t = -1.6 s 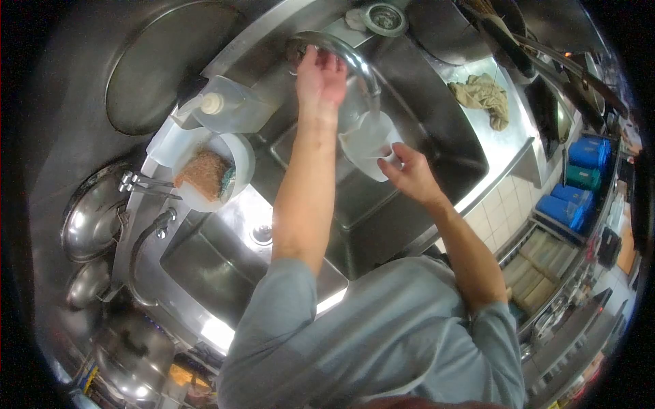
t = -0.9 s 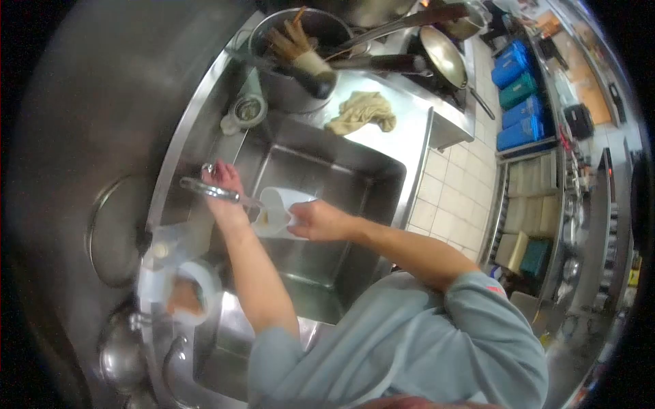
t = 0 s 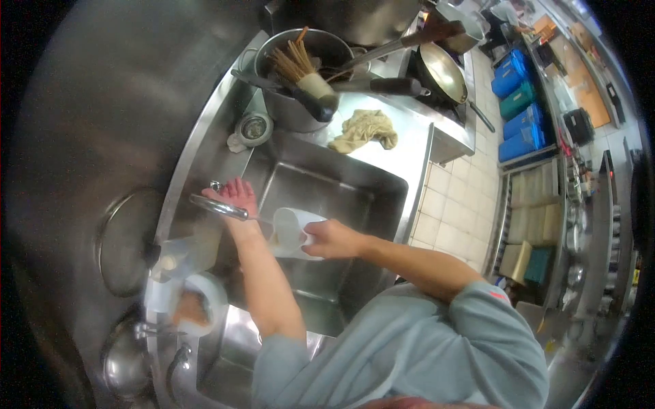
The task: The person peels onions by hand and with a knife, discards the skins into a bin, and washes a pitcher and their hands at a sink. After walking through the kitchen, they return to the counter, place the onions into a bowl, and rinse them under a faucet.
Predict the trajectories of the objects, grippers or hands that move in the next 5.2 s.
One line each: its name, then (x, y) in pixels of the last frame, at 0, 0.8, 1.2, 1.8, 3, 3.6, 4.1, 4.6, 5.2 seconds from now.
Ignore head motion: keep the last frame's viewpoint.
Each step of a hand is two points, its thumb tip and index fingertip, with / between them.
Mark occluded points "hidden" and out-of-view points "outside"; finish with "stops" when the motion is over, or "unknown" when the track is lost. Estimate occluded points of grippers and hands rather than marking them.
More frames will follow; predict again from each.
translucent white plastic pitcher: (295, 233) (527, 205) (550, 173) (546, 113) (503, 37) (504, 39) (505, 38) (508, 34) (509, 31)
left hand: (208, 185)/(221, 184) (230, 195)/(236, 196) (326, 263)/(318, 262) (341, 252)/(334, 254) (428, 301)/(421, 309) (434, 285)/(427, 290) (441, 279)/(433, 285) (438, 276)/(431, 281) (449, 266)/(441, 272)
right hand: (306, 251)/(307, 241) (533, 224)/(534, 211) (555, 181)/(555, 173) (552, 109)/(553, 107) (491, 21)/(490, 18) (493, 25)/(491, 23) (494, 25)/(493, 24) (498, 23)/(497, 22) (501, 23)/(500, 21)

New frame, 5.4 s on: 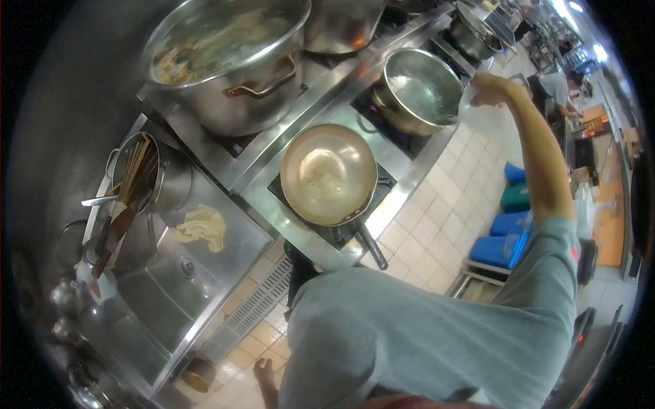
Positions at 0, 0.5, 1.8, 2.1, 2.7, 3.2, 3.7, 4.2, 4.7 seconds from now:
translucent white plastic pitcher: (491, 117) (480, 106) (135, 295) (156, 283) (183, 281) (123, 363) (144, 343) hidden hidden
left hand: (269, 361)/(263, 359) (276, 349)/(270, 346) (149, 318)/(134, 307) (155, 300)/(151, 297) (178, 293)/(175, 291) (131, 378)/(127, 380) (152, 347)/(154, 350) (132, 330)/(132, 331) (237, 373)/(247, 363)
right hand: (478, 104)/(479, 97) (465, 92)/(464, 85) (146, 316)/(139, 302) (166, 299)/(162, 288) (275, 302)/(275, 300) (289, 310)/(290, 309) (281, 325)/(282, 325) (260, 348)/(263, 345) outside

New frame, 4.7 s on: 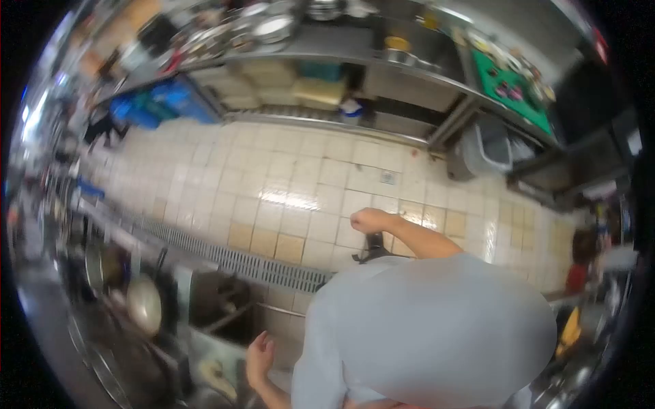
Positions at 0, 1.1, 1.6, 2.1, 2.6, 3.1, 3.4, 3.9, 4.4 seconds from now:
long kitchen knife with black handle: hidden hidden (548, 132) (548, 132) (548, 132) (540, 126) (535, 133) (534, 130) (551, 109)
red onion: hidden hidden hidden (538, 102) (538, 102) (538, 102) (542, 98) (548, 92) (540, 88)
left hand: (273, 344)/(265, 334) (319, 168)/(319, 165) (394, 198)/(391, 197) (466, 126)/(462, 125) (523, 80)/(521, 78) (547, 88)/(545, 86) (545, 100)/(543, 101) (554, 97)/(548, 87) (546, 83)/(541, 83)
right hand: (355, 225)/(356, 226) (459, 246)/(457, 248) (510, 227)/(507, 229) (530, 178)/(528, 180) (562, 138)/(562, 138) (562, 126)/(562, 123) (556, 137)/(556, 130) (555, 134)/(553, 127) (561, 120)/(563, 115)

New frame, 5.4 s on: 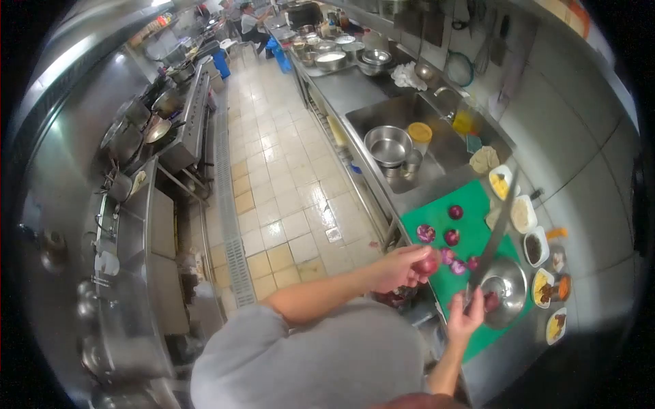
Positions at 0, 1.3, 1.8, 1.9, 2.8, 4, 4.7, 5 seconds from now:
long kitchen knife with black handle: (493, 240) (430, 231) (419, 237) (416, 246) (399, 250) (443, 250) (397, 283) (458, 271)
red onion: (426, 263) (415, 255) (424, 257) (425, 256) (431, 267) (428, 277) (423, 275) (414, 283)
left hand: (427, 251)/(435, 255) (421, 256)/(432, 243) (418, 257)/(427, 243) (420, 258)/(428, 241) (430, 269)/(437, 257) (428, 286)/(440, 265) (432, 269)/(436, 273) (421, 267)/(431, 274)
right hand: (459, 297)/(473, 283) (424, 285)/(445, 262) (420, 285)/(440, 260) (420, 287)/(442, 261) (424, 304)/(446, 282) (448, 299)/(443, 281) (426, 304)/(429, 288) (457, 306)/(451, 293)

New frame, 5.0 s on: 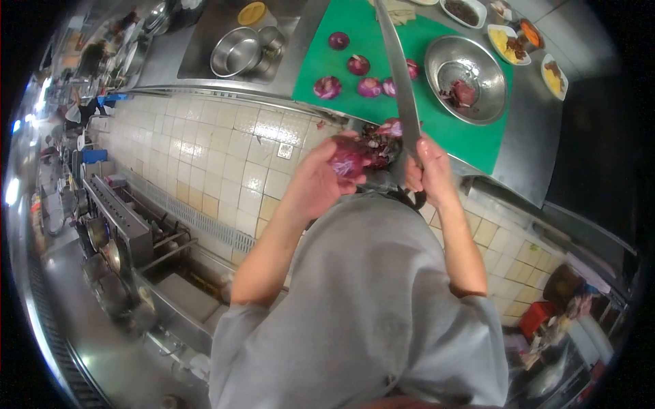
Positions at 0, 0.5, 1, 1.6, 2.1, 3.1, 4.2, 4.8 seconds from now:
long kitchen knife with black handle: (402, 87) (378, 124) (378, 130) (385, 114) (384, 114) (371, 98) (332, 122) (372, 103)
red onion: (347, 158) (353, 155) (359, 172) (367, 160) (355, 156) (364, 138) (368, 136) (374, 153)
left hand: (330, 142)/(353, 135) (344, 141)/(354, 131) (368, 141)/(375, 157) (378, 173)/(373, 150) (366, 171)/(360, 143) (345, 132)/(365, 130) (357, 142)/(372, 133) (355, 152)/(372, 141)
right hand: (420, 141)/(403, 128) (404, 168)/(400, 149) (405, 175)/(406, 153) (396, 169)/(408, 140) (389, 162)/(397, 134) (392, 156)/(401, 125) (378, 175)/(388, 136) (399, 158)/(390, 140)

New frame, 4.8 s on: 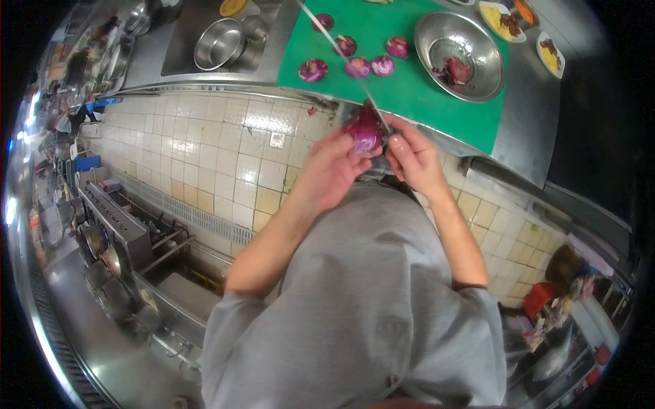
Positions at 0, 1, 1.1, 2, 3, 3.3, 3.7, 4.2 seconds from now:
long kitchen knife with black handle: (358, 82) (312, 108) (315, 102) (372, 87) (315, 110) (347, 113) (373, 73) (357, 85)
red onion: (363, 135) (355, 117) (358, 118) (347, 135) (354, 121) (346, 133) (353, 136) (347, 126)
left hand: (342, 135)/(361, 121) (345, 128)/(357, 115) (346, 131)/(357, 115) (327, 134)/(357, 118) (344, 131)/(345, 112) (347, 138)/(344, 114) (352, 144)/(351, 120) (322, 122)/(345, 109)
right hand: (391, 139)/(381, 120) (370, 163)/(376, 116) (371, 159)/(379, 114) (397, 137)/(386, 123) (373, 169)/(376, 124) (376, 156)/(374, 121) (400, 140)/(388, 122) (394, 144)/(388, 127)

